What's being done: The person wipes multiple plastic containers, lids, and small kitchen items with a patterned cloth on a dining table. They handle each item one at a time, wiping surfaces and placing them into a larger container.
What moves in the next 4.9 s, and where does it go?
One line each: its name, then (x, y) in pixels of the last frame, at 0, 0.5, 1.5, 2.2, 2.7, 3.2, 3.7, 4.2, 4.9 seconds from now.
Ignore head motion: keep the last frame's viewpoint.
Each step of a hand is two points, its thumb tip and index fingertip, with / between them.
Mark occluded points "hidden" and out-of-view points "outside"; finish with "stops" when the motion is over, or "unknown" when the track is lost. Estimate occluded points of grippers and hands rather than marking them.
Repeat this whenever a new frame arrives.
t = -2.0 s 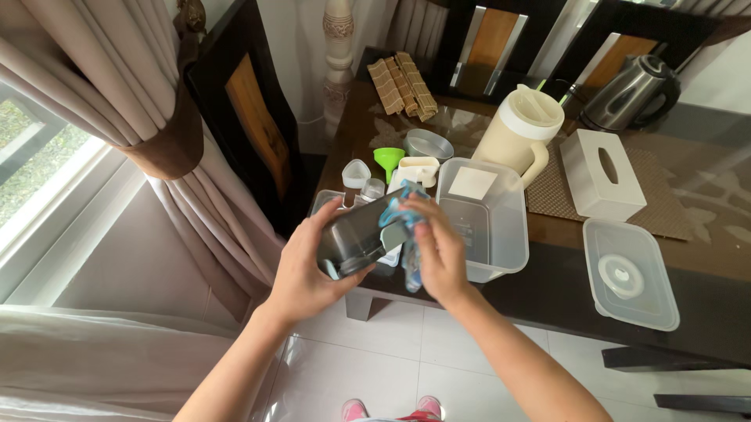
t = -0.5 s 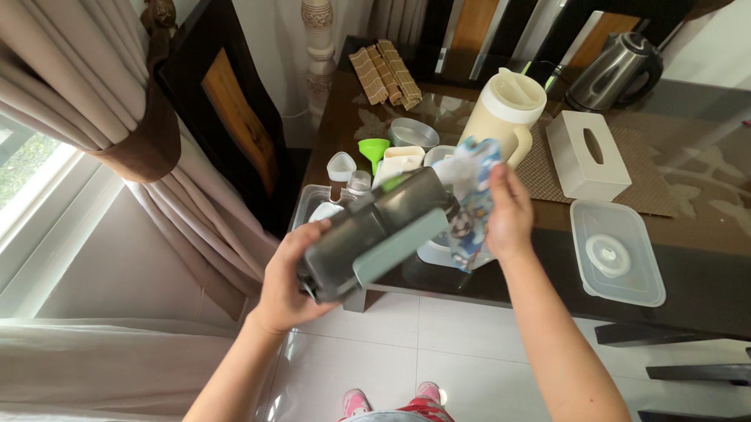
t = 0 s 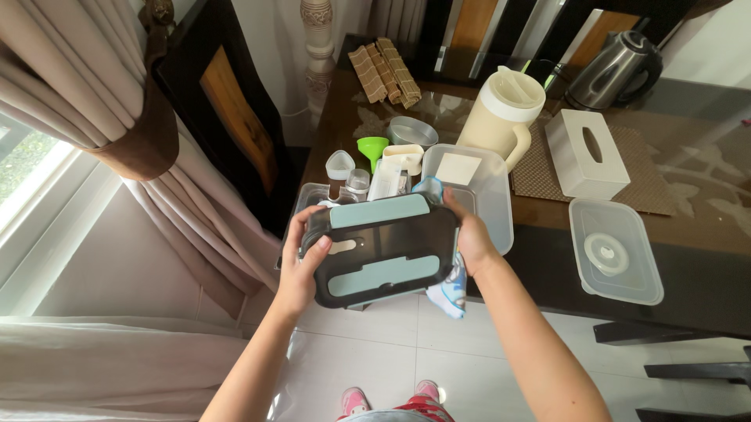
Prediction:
dark lunch box with light blue latches: (381, 250) (372, 244) (387, 241) (382, 259) (392, 241) (396, 251) (406, 261) (420, 260) (394, 239)
blue soccer-patterned cloth: (449, 281) (435, 284) (455, 227) (450, 239) (468, 238) (472, 244) (478, 247) (486, 235) (454, 157)
left hand: (328, 239)/(325, 211) (299, 226)/(314, 206) (341, 230)/(349, 217) (343, 227)/(363, 235) (348, 224)/(342, 225) (339, 228)/(349, 227) (388, 234)/(359, 201) (384, 221)/(369, 200) (332, 232)/(388, 228)
right hand: (449, 191)/(425, 199) (452, 200)/(431, 207) (418, 232)/(415, 223) (411, 252)/(410, 236) (422, 251)/(429, 215) (426, 263)/(428, 233) (439, 267)/(434, 247) (462, 250)/(444, 244) (416, 180)/(412, 175)

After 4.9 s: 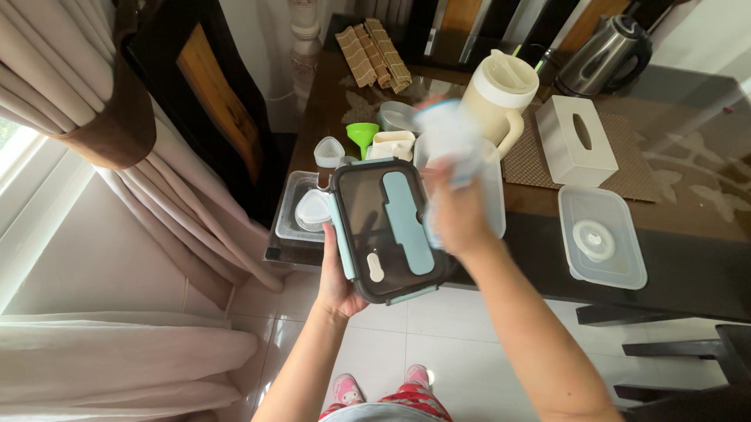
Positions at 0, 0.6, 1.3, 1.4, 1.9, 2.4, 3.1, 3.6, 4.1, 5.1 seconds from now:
dark lunch box with light blue latches: (387, 231) (362, 192) (361, 173) (351, 173) (355, 180) (383, 202) (375, 231) (379, 217) (351, 199) (340, 158)
blue soccer-patterned cloth: (449, 147) (380, 223) (370, 188) (364, 199) (385, 226) (465, 191) (467, 190) (400, 201) (404, 179) (384, 222)
left hand: (323, 225)/(381, 220) (309, 211)/(369, 201) (323, 206)/(363, 187) (312, 198)/(353, 181) (305, 197)/(360, 189) (282, 189)/(296, 185) (312, 242)/(344, 231) (344, 234)/(368, 217) (295, 228)/(339, 204) (294, 196)/(331, 172)
right hand: (411, 170)/(405, 165) (349, 263)/(332, 221) (341, 219)/(322, 178) (346, 233)/(324, 200) (383, 257)/(378, 225) (428, 214)/(445, 180) (473, 182)/(466, 171) (369, 230)/(369, 192) (405, 203)/(411, 172) (357, 262)/(354, 241)

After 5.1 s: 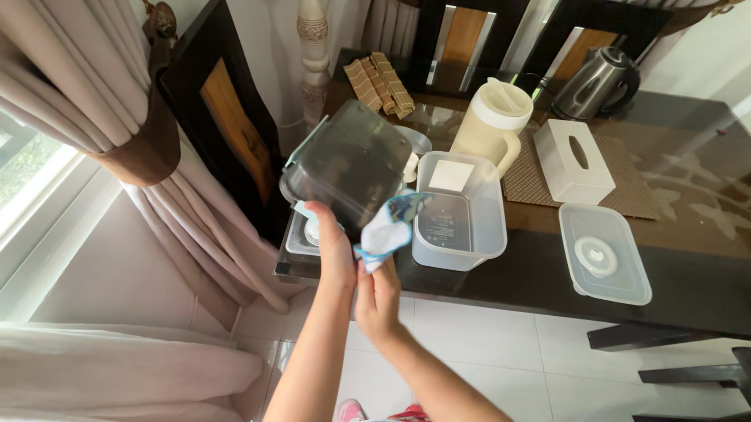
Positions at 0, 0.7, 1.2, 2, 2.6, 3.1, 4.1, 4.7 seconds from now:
dark lunch box with light blue latches: (349, 168) (346, 167) (379, 227) (403, 238) (369, 229) (398, 212) (510, 163) (482, 190)
blue soccer-patterned cloth: (390, 226) (367, 218) (384, 203) (392, 242) (478, 184) (470, 188) (543, 258) (549, 254)
left hand: (307, 201)/(340, 182) (339, 203)/(348, 204) (405, 260)/(388, 221) (373, 278)/(374, 254) (311, 264)/(337, 233) (345, 246)/(367, 223) (480, 229)/(480, 180) (465, 239)/(475, 204)
right hand: (363, 264)/(361, 244) (386, 236)/(367, 214) (396, 211)/(376, 180) (402, 266)/(388, 241) (509, 168)/(495, 161) (481, 177)/(470, 162) (585, 232)/(569, 227) (584, 228)/(570, 225)

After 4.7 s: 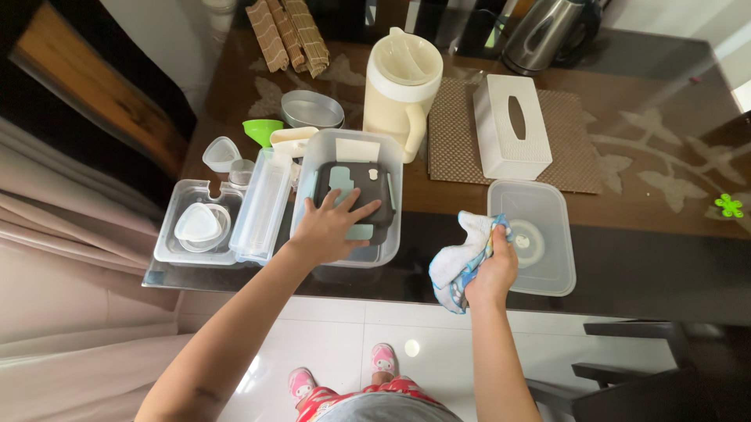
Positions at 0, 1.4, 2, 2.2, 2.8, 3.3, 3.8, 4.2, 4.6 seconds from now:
dark lunch box with light blue latches: (350, 203) (360, 202) (234, 222) stops
blue soccer-patterned cloth: (465, 258) (462, 253) (424, 229) (395, 219) (308, 188) (221, 139) (121, 170) (118, 171) (137, 178)
long narrow clear plastic container: (262, 205) (262, 205) (262, 205) (262, 205) (276, 207) (196, 195) (131, 194) (125, 199) (116, 166)
left hand: (366, 245)/(377, 201) (339, 255)/(360, 206) (255, 200)/(234, 176) (246, 219)/(227, 205) (259, 221)/(254, 205) (208, 218)/(211, 207) (163, 225)/(158, 212) (96, 214)/(122, 178) (82, 187)/(109, 148)
right hand: (504, 228)/(490, 222) (490, 218)/(478, 217) (449, 188)/(434, 189) (430, 181)/(409, 178) (331, 148)/(320, 139) (232, 133)/(234, 117) (117, 131)/(125, 109) (99, 141)/(92, 112) (131, 185)/(112, 145)

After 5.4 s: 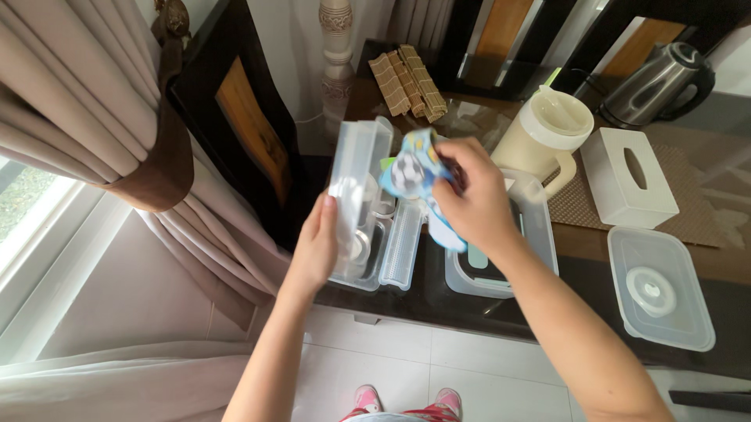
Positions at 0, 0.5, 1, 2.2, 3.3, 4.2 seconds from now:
blue soccer-patterned cloth: (422, 185) (405, 246) (423, 172) (403, 251) (457, 226) (352, 265)
long narrow clear plastic container: (356, 197) (373, 201) (364, 186) (374, 193) (371, 251) (370, 227)
left hand: (329, 197)/(344, 185) (353, 207)/(351, 185) (338, 194)/(347, 178) (333, 197)/(365, 202) (282, 235)/(310, 268) (299, 243)/(329, 271)
right hand: (438, 183)/(435, 159) (393, 221)/(377, 192) (436, 168)/(430, 142) (383, 256)/(384, 228) (478, 205)/(465, 200) (369, 286)/(357, 269)

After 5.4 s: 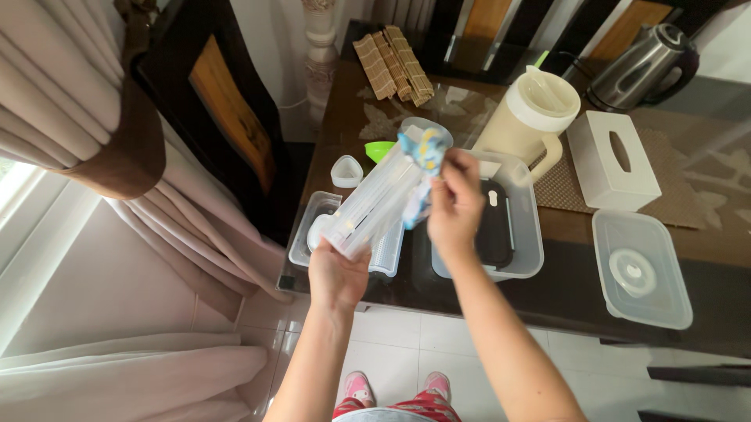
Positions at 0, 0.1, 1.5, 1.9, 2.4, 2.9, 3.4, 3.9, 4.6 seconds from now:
blue soccer-patterned cloth: (422, 170) (413, 177) (384, 220) (487, 185) (563, 183) (595, 200) (593, 209) (529, 219) (501, 214)
long narrow clear plastic container: (381, 193) (382, 192) (383, 191) (347, 173) (476, 192) (512, 207) (516, 211) stops
long narrow clear plastic lid: (388, 246) (388, 246) (388, 246) (388, 246) (388, 246) (388, 246) (388, 246) (398, 222) (399, 232)
left hand: (326, 234)/(344, 216) (329, 233)/(348, 214) (298, 203)/(318, 202) (269, 181)/(287, 194) (481, 221)/(486, 214) (506, 256)/(515, 251) (527, 251)/(519, 241) (403, 235)/(382, 214) (401, 239)/(390, 221)
right hand: (432, 177)/(431, 162) (421, 183)/(418, 169) (402, 228)/(388, 213) (505, 181)/(498, 165) (579, 176)/(579, 164) (610, 196)/(611, 184) (607, 205)/(608, 193) (543, 214)/(544, 202) (515, 210)/(516, 198)

